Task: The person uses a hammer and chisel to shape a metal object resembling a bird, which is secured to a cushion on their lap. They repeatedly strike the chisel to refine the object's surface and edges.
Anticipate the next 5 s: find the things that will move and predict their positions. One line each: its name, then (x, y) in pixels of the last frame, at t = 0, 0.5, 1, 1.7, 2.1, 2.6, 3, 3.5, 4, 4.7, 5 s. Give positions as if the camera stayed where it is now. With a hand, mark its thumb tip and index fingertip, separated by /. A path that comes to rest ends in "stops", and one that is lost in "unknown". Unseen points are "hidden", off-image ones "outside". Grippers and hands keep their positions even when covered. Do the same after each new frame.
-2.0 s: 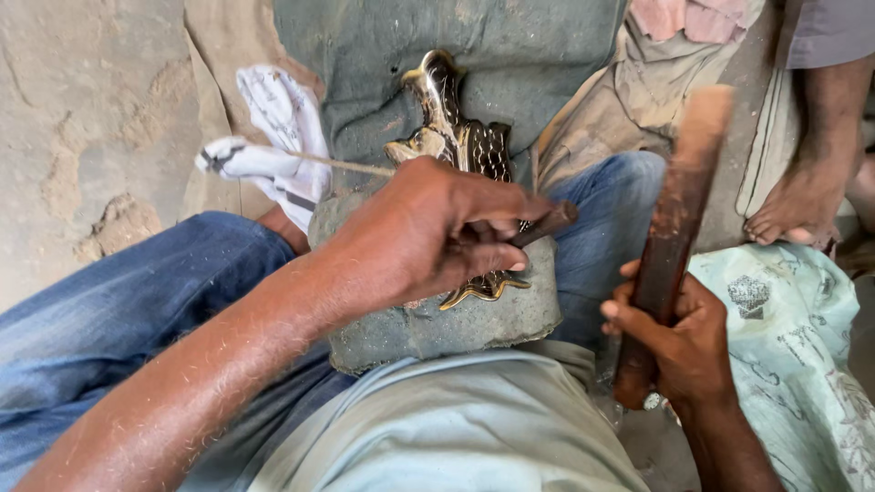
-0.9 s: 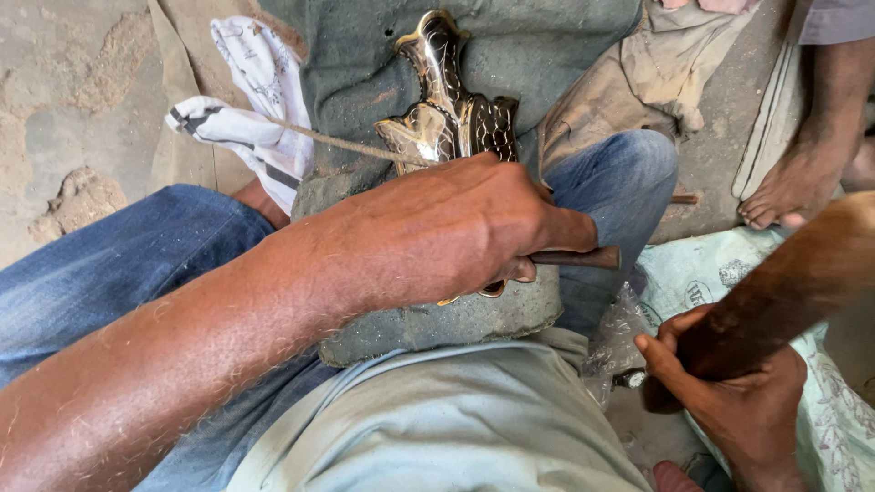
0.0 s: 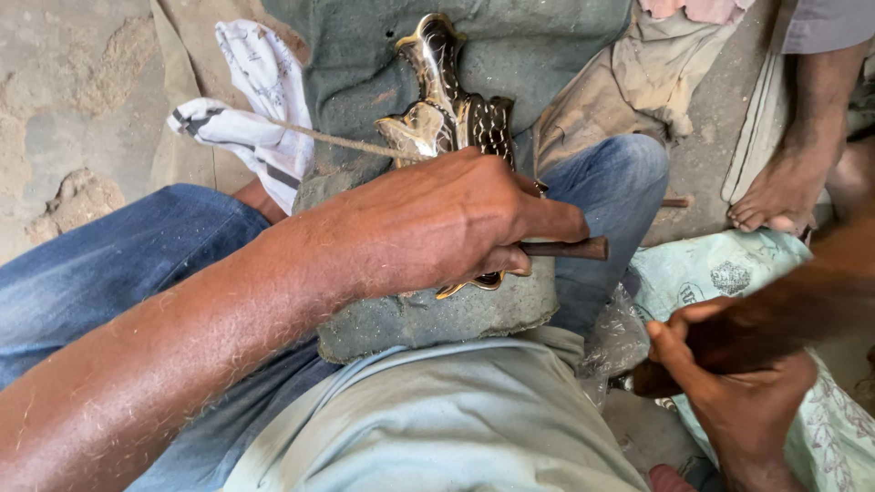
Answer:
wooden mallet stick: (772, 321) (779, 312) (672, 301) (665, 306) (778, 366) (782, 384) (666, 310) (753, 325) (672, 234) (651, 235) (751, 192)
dark metal chisel: (550, 249) (550, 253) (553, 255) (541, 263) (543, 262) (543, 266) (544, 271) (531, 234) (538, 234) (524, 227) (529, 217)
left hand: (529, 278)/(593, 234) (528, 283)/(591, 239) (529, 289)/(586, 239) (523, 295)/(583, 251) (526, 294)/(586, 250) (529, 294)/(590, 255) (526, 299)/(586, 259) (518, 272)/(555, 230) (526, 264)/(561, 211) (515, 256)/(552, 206) (512, 249)/(549, 198)
right hand: (654, 328)/(674, 318) (641, 342)/(659, 341) (634, 351)/(662, 333) (645, 360)/(675, 343) (662, 349)/(684, 345) (678, 342)/(705, 333) (657, 354)/(683, 345) (687, 335)/(730, 302) (672, 270)/(708, 231) (671, 264)/(700, 231) (677, 249)/(700, 219)

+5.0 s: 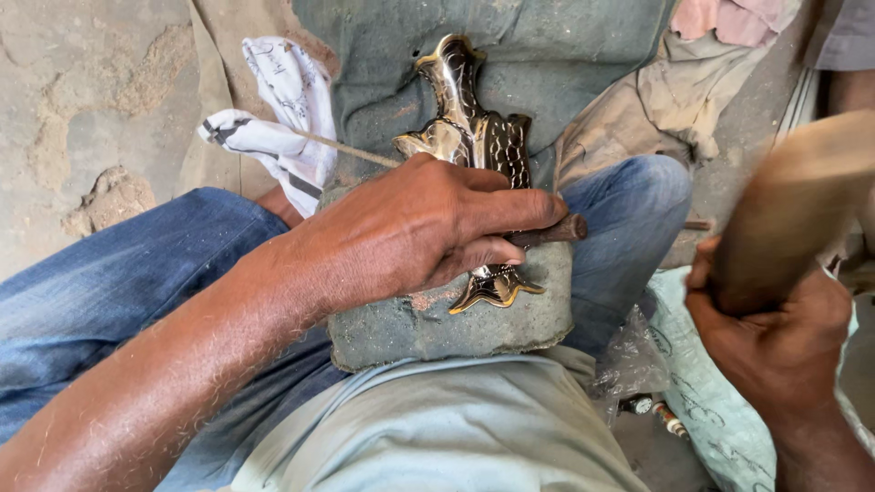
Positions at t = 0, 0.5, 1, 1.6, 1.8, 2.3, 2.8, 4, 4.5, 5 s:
wooden mallet stick: (782, 219) (739, 221) (663, 223) (688, 204) (687, 201) (818, 186) (707, 204) (791, 206) (797, 234) (736, 227)
dark metal chisel: (540, 235) (539, 230) (533, 224) (540, 219) (540, 213) (534, 207) (530, 209) (530, 205) (532, 201) (528, 209)
left hand: (521, 267)/(561, 217) (521, 264)/(563, 214) (519, 255)/(568, 197) (520, 253)/(564, 195) (514, 250)/(558, 189) (523, 246)/(560, 186) (517, 244)/(550, 185) (509, 247)/(558, 184) (507, 240)/(560, 180) (505, 248)/(558, 194)
right hand: (699, 274)/(724, 244) (687, 262)/(705, 236) (681, 253)/(696, 228) (674, 255)/(684, 237) (685, 253)/(700, 227) (698, 245)/(710, 230) (686, 254)/(698, 224) (675, 264)/(700, 231) (661, 272)/(694, 238) (671, 286)/(688, 256)

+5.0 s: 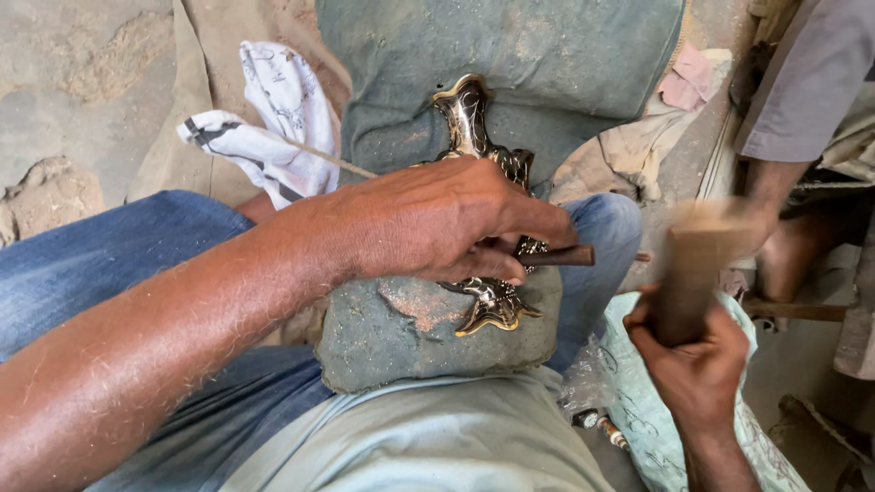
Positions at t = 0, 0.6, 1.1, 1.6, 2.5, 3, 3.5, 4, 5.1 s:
wooden mallet stick: (693, 273) (641, 288) (764, 369) (776, 325) (749, 383) (752, 405) (630, 342) (738, 412) (706, 186)
dark metal chisel: (544, 257) (540, 262) (559, 287) (563, 290) (567, 295) (570, 292) (569, 299) (569, 294) (518, 207)
left hand: (522, 290)/(572, 245) (523, 290)/(573, 246) (550, 314)/(583, 268) (546, 320)/(582, 278) (545, 320)/(598, 284) (547, 319)/(607, 285) (542, 323)/(599, 289) (548, 324)/(607, 293) (503, 250)/(529, 197)
right hand: (639, 320)/(654, 295) (628, 327)/(647, 301) (669, 359)/(741, 331) (653, 382)/(691, 356) (624, 383)/(647, 384) (661, 384)/(691, 375) (608, 382)/(632, 375) (679, 379)/(704, 378) (652, 278)/(672, 247)

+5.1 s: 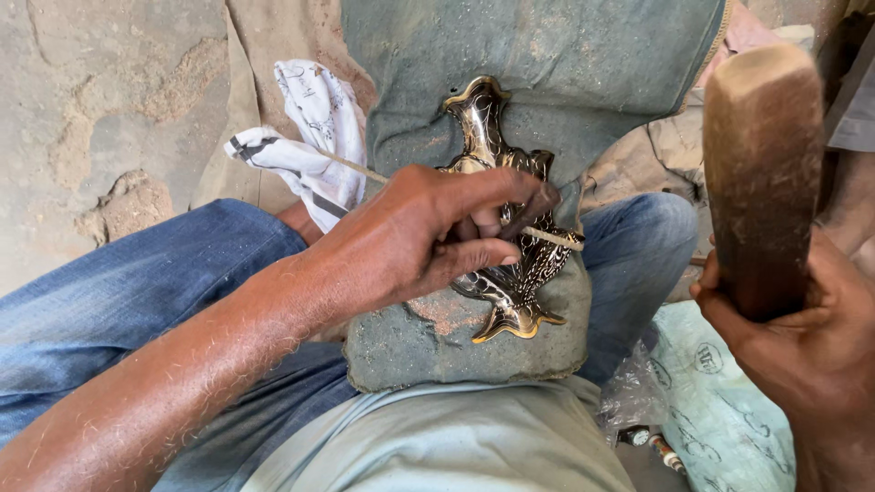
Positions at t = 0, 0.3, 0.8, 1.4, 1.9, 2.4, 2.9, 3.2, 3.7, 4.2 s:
wooden mallet stick: (763, 184) (721, 217) (697, 240) (764, 302) (745, 264) (672, 287) (781, 331) (792, 327) (799, 337) (685, 318)
dark metal chisel: (528, 215) (538, 226) (544, 236) (544, 237) (547, 245) (546, 254) (541, 257) (538, 259) (535, 262) (530, 268)
left hand: (512, 260)/(541, 204) (519, 270)/(566, 211) (521, 270)/(567, 218) (528, 275)/(581, 228) (521, 282)/(578, 237) (512, 287)/(575, 242) (510, 286)/(572, 241) (513, 288)/(575, 248) (512, 288)/(577, 250) (495, 291)/(562, 257)
right hand: (697, 290)/(721, 255) (694, 292)/(714, 262) (691, 293)/(705, 254) (674, 312)/(690, 289) (670, 322)/(695, 295) (673, 335)/(686, 300) (682, 324)/(715, 300) (677, 334)/(703, 307) (681, 341)/(707, 318) (689, 334)/(696, 319)

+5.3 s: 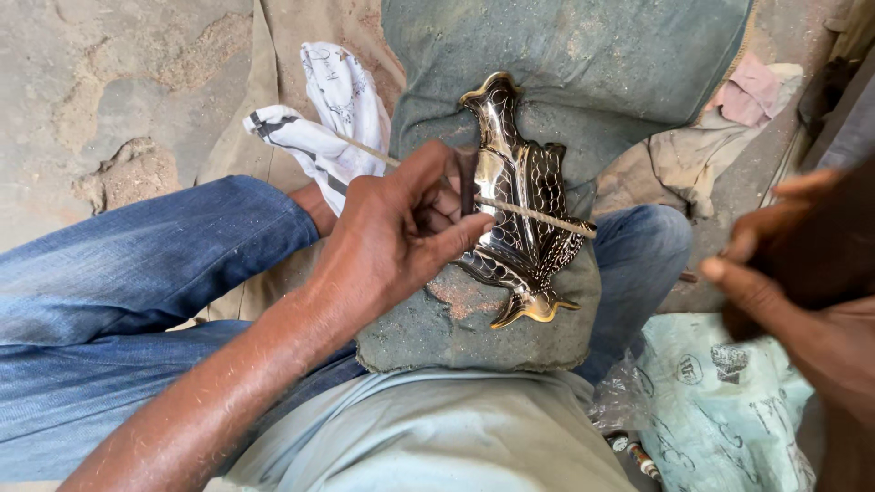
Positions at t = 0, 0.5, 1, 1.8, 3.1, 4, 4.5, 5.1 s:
wooden mallet stick: (813, 246) (682, 150) (692, 139) (655, 222) (783, 198) (713, 223) (651, 210) (639, 235)
dark metal chisel: (468, 182) (480, 194) (481, 200) (489, 218) (509, 223) (476, 207) (475, 218) (481, 233)
left hand: (483, 222)/(459, 198) (491, 238)/(482, 180) (487, 247)/(479, 188) (488, 252)/(498, 195) (494, 259)/(512, 201) (486, 250)/(481, 194) (492, 252)/(481, 200) (491, 260)/(480, 214)
right hand: (724, 269)/(773, 198) (725, 230)/(720, 160) (711, 234)/(704, 162) (709, 268)/(710, 222) (696, 316)/(704, 265) (615, 310)/(651, 243) (710, 286)/(701, 184) (704, 282)/(688, 193)

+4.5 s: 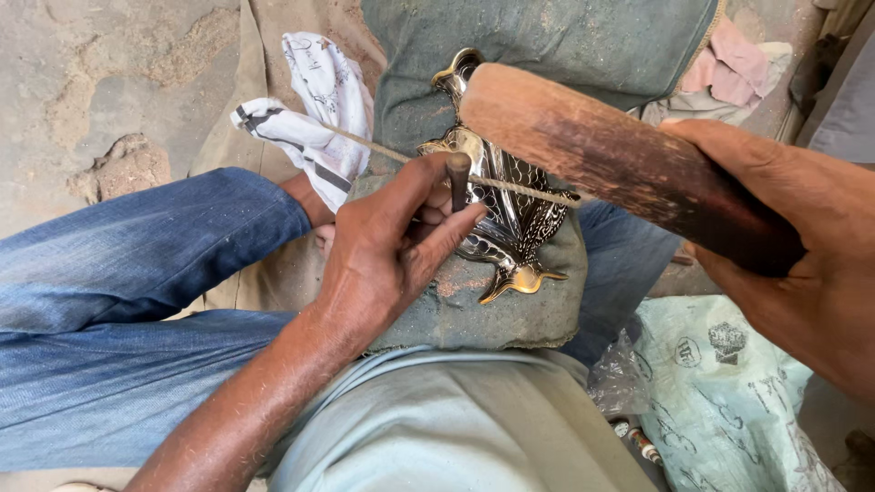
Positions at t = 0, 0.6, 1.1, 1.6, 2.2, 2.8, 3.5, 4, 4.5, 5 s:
wooden mallet stick: (632, 167) (621, 192) (656, 160) (651, 190) (790, 164) (662, 221) (744, 323) (752, 318) (657, 320) (670, 309)
dark metal chisel: (458, 183) (465, 199) (473, 197) (478, 199) (482, 199) (481, 205) (539, 216) (555, 260) stops
left hand: (476, 217)/(463, 164) (476, 227)/(463, 180) (476, 236)/(471, 177) (480, 238)/(478, 190) (477, 240)/(485, 187) (479, 239)/(487, 192) (526, 254)/(550, 196) (531, 279)/(581, 246) (529, 289)/(574, 243) (530, 285)/(574, 235)
right hand: (694, 240)/(678, 134) (687, 236)/(665, 144) (695, 259)/(675, 164) (716, 282)/(728, 184) (695, 278)/(723, 194) (718, 296)/(714, 236) (650, 295)/(714, 240) (627, 377)/(661, 347) (634, 372)/(675, 352) (653, 366)/(689, 353)

